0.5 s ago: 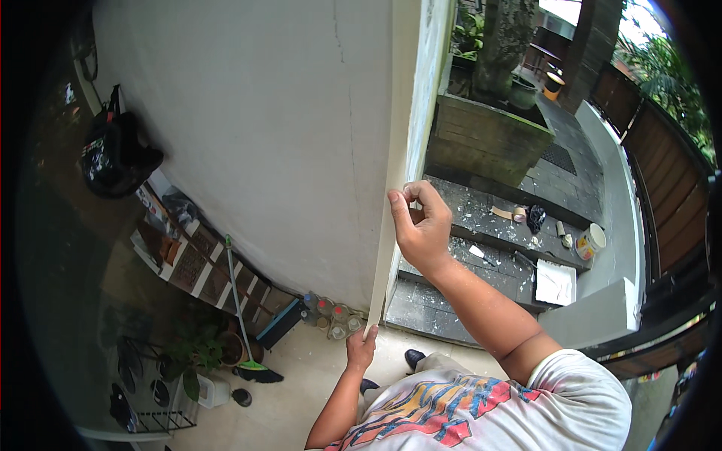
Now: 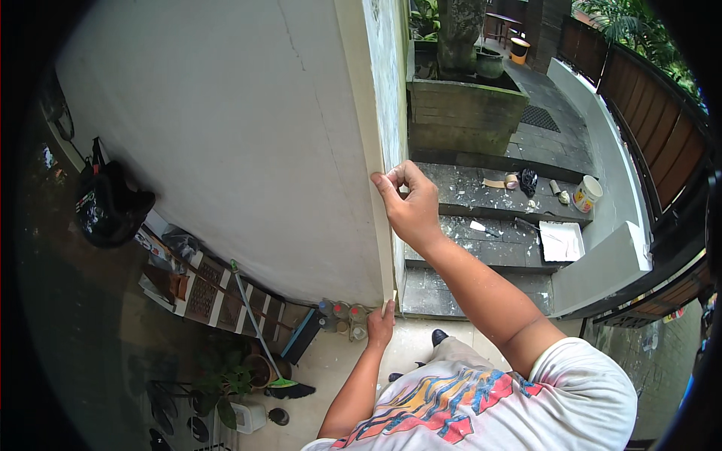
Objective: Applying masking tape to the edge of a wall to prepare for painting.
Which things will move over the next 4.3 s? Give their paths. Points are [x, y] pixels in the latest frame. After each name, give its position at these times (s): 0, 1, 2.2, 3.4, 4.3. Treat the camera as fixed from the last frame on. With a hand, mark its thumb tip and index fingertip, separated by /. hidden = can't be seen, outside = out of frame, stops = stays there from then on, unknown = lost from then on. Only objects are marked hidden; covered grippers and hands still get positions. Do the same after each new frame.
long beige masking tape strip: [373, 163] [364, 146] [341, 130] [356, 161] [356, 167]
right hand: [376, 177]/[389, 187] [372, 176]/[388, 184] [370, 191]/[393, 201] stops

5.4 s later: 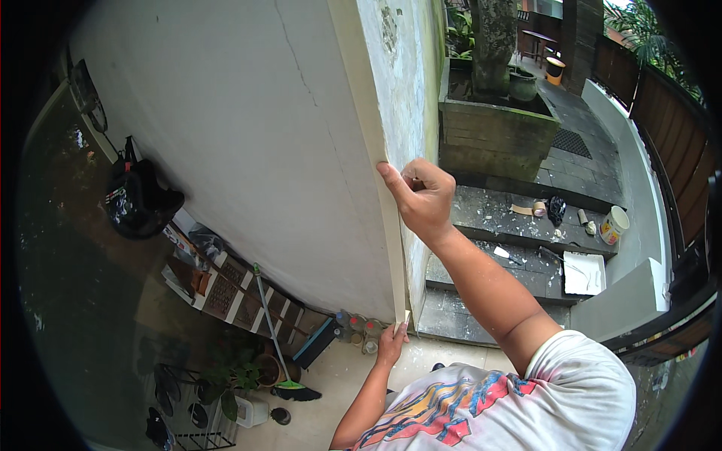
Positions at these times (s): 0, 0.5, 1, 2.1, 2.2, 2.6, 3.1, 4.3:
long beige masking tape strip: [379, 158] [399, 157] [403, 170] [343, 239] [342, 242] [371, 235] [425, 268] [488, 244]
left hand: [403, 323]/[407, 330] [408, 325]/[411, 329] [402, 329]/[407, 335] [394, 332]/[400, 326] [397, 334]/[402, 328] [406, 336]/[412, 340] [414, 334]/[419, 337] [417, 337]/[412, 335]
right hand: [383, 168]/[410, 192] [391, 114]/[428, 151] [391, 185]/[419, 159] [388, 254]/[397, 255] [389, 255]/[398, 255] [395, 257]/[404, 255] [405, 300]/[405, 299] [414, 326]/[414, 323]

